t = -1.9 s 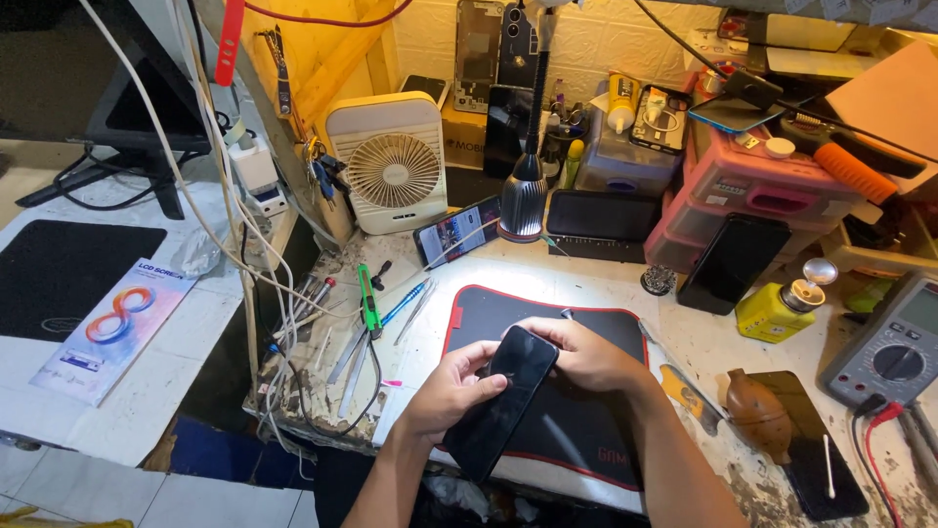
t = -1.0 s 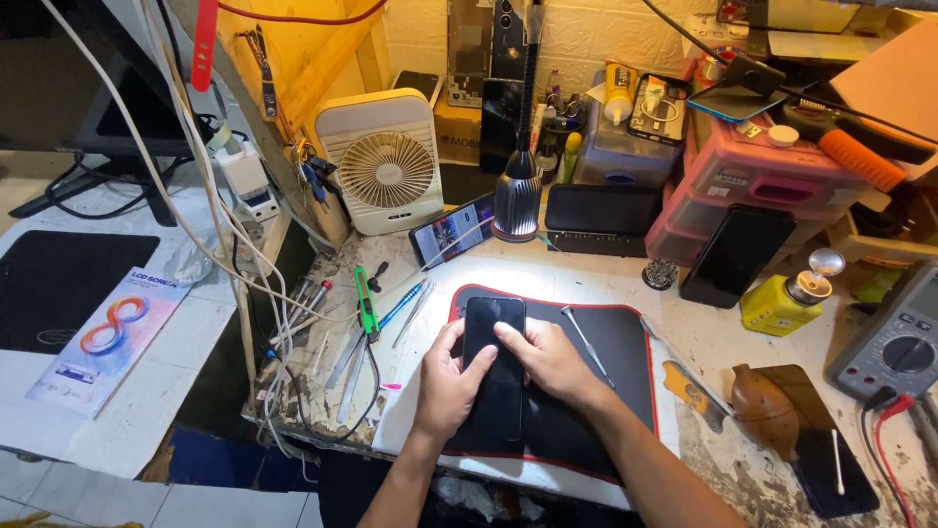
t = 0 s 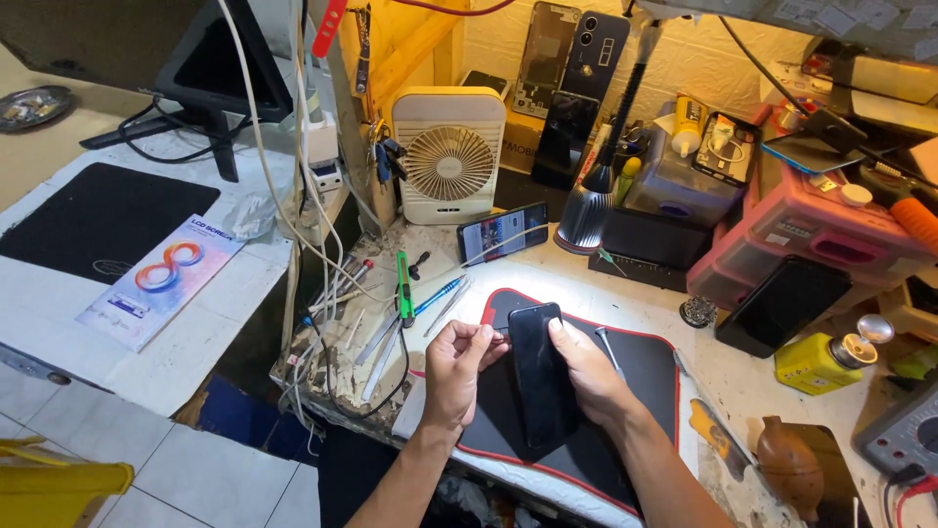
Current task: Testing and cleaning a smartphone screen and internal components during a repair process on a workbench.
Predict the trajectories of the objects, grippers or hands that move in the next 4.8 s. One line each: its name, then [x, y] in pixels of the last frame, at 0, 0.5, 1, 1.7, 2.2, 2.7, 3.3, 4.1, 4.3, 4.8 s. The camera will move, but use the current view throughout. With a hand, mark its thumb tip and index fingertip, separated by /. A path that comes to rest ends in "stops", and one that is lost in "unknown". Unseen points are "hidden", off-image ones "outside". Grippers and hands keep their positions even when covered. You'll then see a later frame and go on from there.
black smartphone: [542, 377] [538, 372] [541, 366] [545, 368] [549, 367] [564, 358] [575, 361] [577, 362] [572, 366] [579, 384]
small SIM card tray: [500, 336] [501, 330] [499, 327] [504, 329] [510, 327] [526, 320] [552, 314] [548, 323] [543, 331] hidden
left hand: [486, 327]/[488, 331] [487, 329]/[486, 333] [483, 326]/[482, 331] [501, 322]/[498, 326] [503, 322]/[501, 328] [515, 321]/[520, 319] [544, 329]/[543, 321] [536, 335]/[541, 327] [539, 338]/[547, 330] [558, 345]/[560, 316]
right hand: [548, 320]/[527, 328] [552, 319]/[524, 321] [557, 315]/[532, 320] [558, 316]/[542, 326] [564, 315]/[542, 325] [584, 307]/[558, 313] [593, 301]/[575, 323] [593, 304]/[576, 325] [585, 307]/[565, 329] [576, 316]/[554, 339]

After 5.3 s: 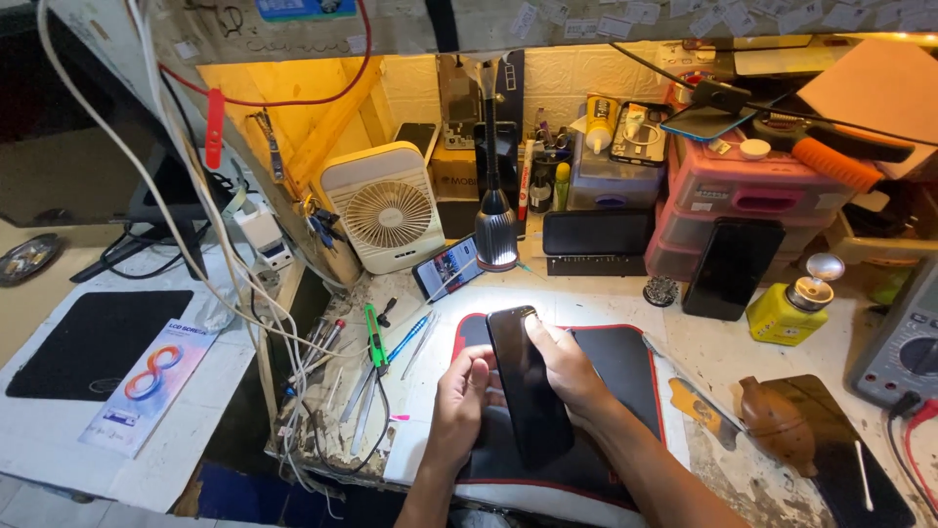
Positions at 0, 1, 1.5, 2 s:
black smartphone: [529, 386] [452, 150] [448, 152] [453, 161]
left hand: [484, 362]/[505, 356] [503, 388]/[512, 371] unknown
right hand: [529, 317]/[516, 341] [453, 118]/[455, 113] [445, 114]/[448, 119] [449, 127]/[452, 114]

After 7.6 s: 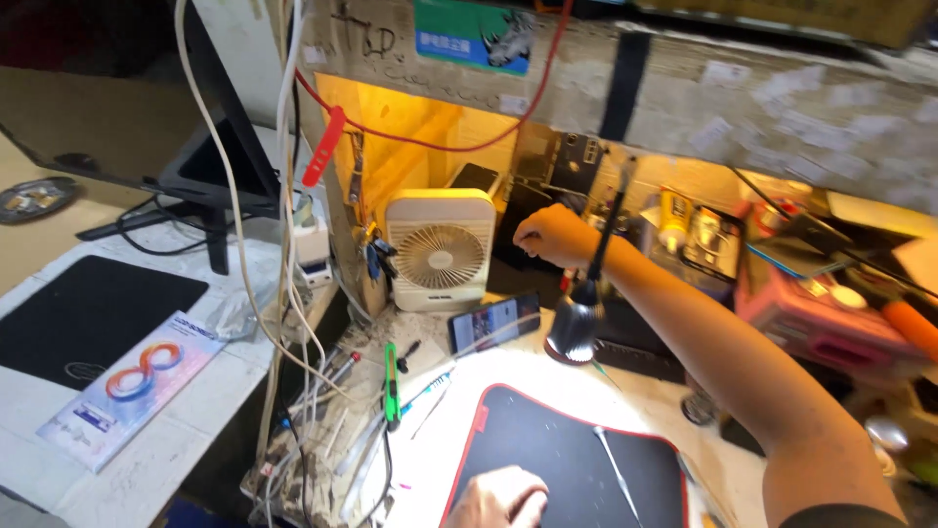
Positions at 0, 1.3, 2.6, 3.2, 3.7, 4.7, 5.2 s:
left hand: [540, 494]/[543, 498] [546, 513]/[551, 516] [546, 514]/[551, 518] [556, 494]/[535, 437] [566, 525]/[555, 460] [534, 431]/[546, 403] [519, 421]/[536, 411]
right hand: [524, 240]/[516, 246] [686, 374]/[666, 372] [733, 384]/[724, 379] outside outside/[606, 502] [543, 524]/[574, 469] outside/[495, 492]

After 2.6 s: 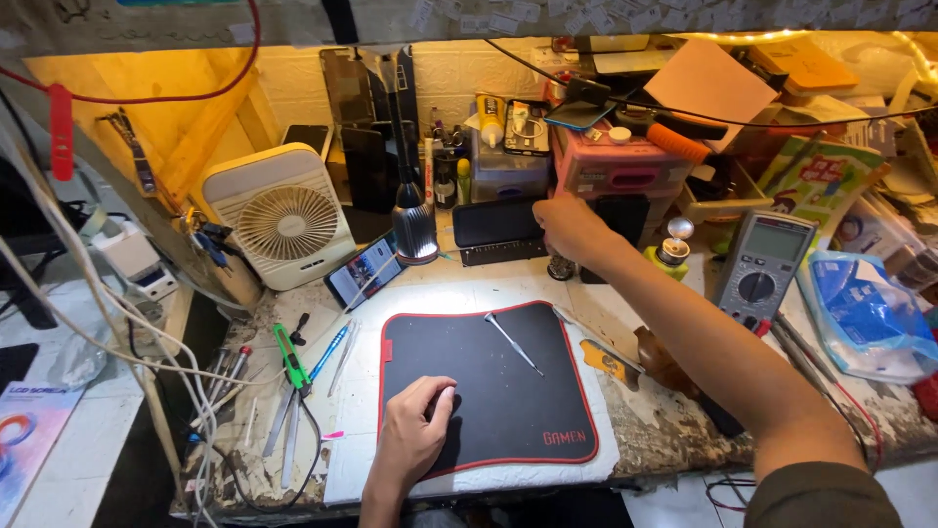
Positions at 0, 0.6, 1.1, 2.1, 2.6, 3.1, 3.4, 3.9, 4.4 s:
white cotton swab: hidden [726, 388] [726, 388] [726, 388] [726, 388] [726, 388] [713, 377] [514, 415] [451, 409]
flat black phone screen panel: [714, 406] [714, 406] [714, 406] [714, 406] [714, 406] [714, 406] [714, 406] [714, 406] [716, 383]
left hand: [449, 390]/[457, 393] [462, 377]/[432, 342] [474, 394]/[452, 351] [430, 338]/[435, 313] [415, 336]/[429, 323] outside/[520, 496] [490, 464]/[503, 448] [527, 408]/[542, 379] [452, 392]/[481, 385]
right hand: [564, 233]/[554, 231] [569, 471]/[554, 434] [513, 399]/[504, 365] [459, 403]/[471, 352] [404, 469]/[412, 398] [663, 407]/[654, 408] [727, 391]/[730, 394] [529, 420]/[531, 423] [691, 350]/[706, 319]

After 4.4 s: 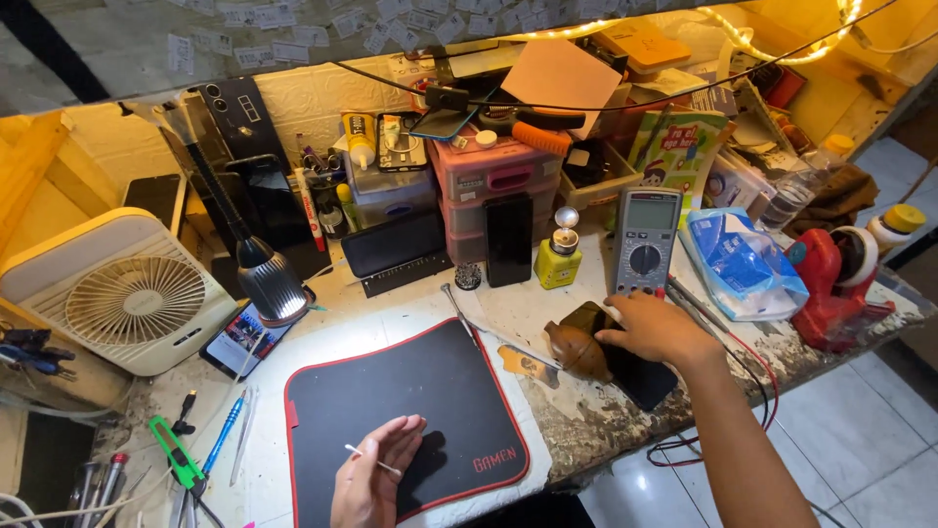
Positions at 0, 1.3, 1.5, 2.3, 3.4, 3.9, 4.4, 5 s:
white cotton swab: [372, 459] [370, 461] [371, 463] [370, 465] [366, 469] [348, 463] [342, 467] [335, 472]
flat black phone screen panel: [627, 359] [506, 254] [503, 247] [512, 247] stops
brown rubber air blower: [577, 351] [577, 351] [577, 351] [577, 351] [470, 378] [119, 434] [126, 421] [126, 421]
left hand: [372, 439]/[404, 422] [367, 441]/[404, 424] [368, 443]/[407, 424] [368, 444]/[410, 430] [369, 445]/[408, 435] [349, 449]/[356, 421] [349, 468]/[350, 489] [325, 460]/[357, 440]
right hand: [598, 334]/[608, 300] [487, 255]/[514, 206] [481, 240]/[521, 191] [515, 233]/[527, 203] [485, 391]/[461, 348] [128, 448]/[120, 423] [166, 503]/[158, 484] [521, 380]/[522, 364]

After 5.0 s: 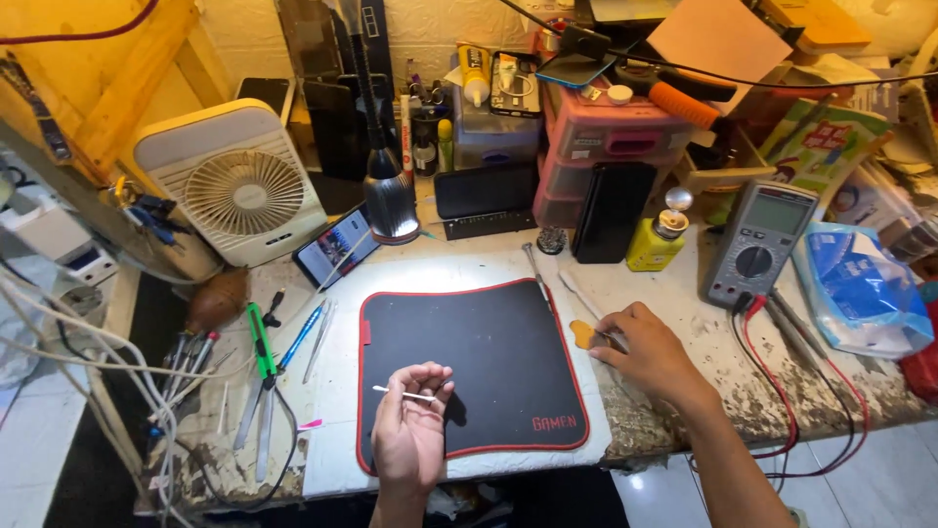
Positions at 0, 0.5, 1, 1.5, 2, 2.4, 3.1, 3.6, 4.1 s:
white cotton swab: [405, 393] [408, 397] [409, 393] [381, 393] hidden hidden hidden [443, 377] [503, 394]
white cotton swab: [223, 408] [223, 408] [223, 408] hidden hidden hidden hidden [500, 351] [508, 375]
flat shiny metal pry card: [588, 336] [614, 344] [567, 324] [199, 438] [189, 411] hidden hidden hidden hidden
left hand: [394, 380]/[426, 369] [401, 379]/[436, 374] [403, 377]/[434, 371] [405, 381]/[431, 378] [406, 386]/[420, 379] [391, 382]/[423, 379] [402, 386]/[418, 372] [454, 374]/[464, 382] [486, 377]/[476, 393]
right hand: [592, 351]/[594, 335] [607, 338]/[617, 340] [571, 321]/[578, 296] [202, 441]/[197, 417] [219, 392]/[193, 393] [216, 392]/[200, 402] [204, 439]/[197, 438] [495, 366]/[492, 337] [600, 318]/[604, 302]

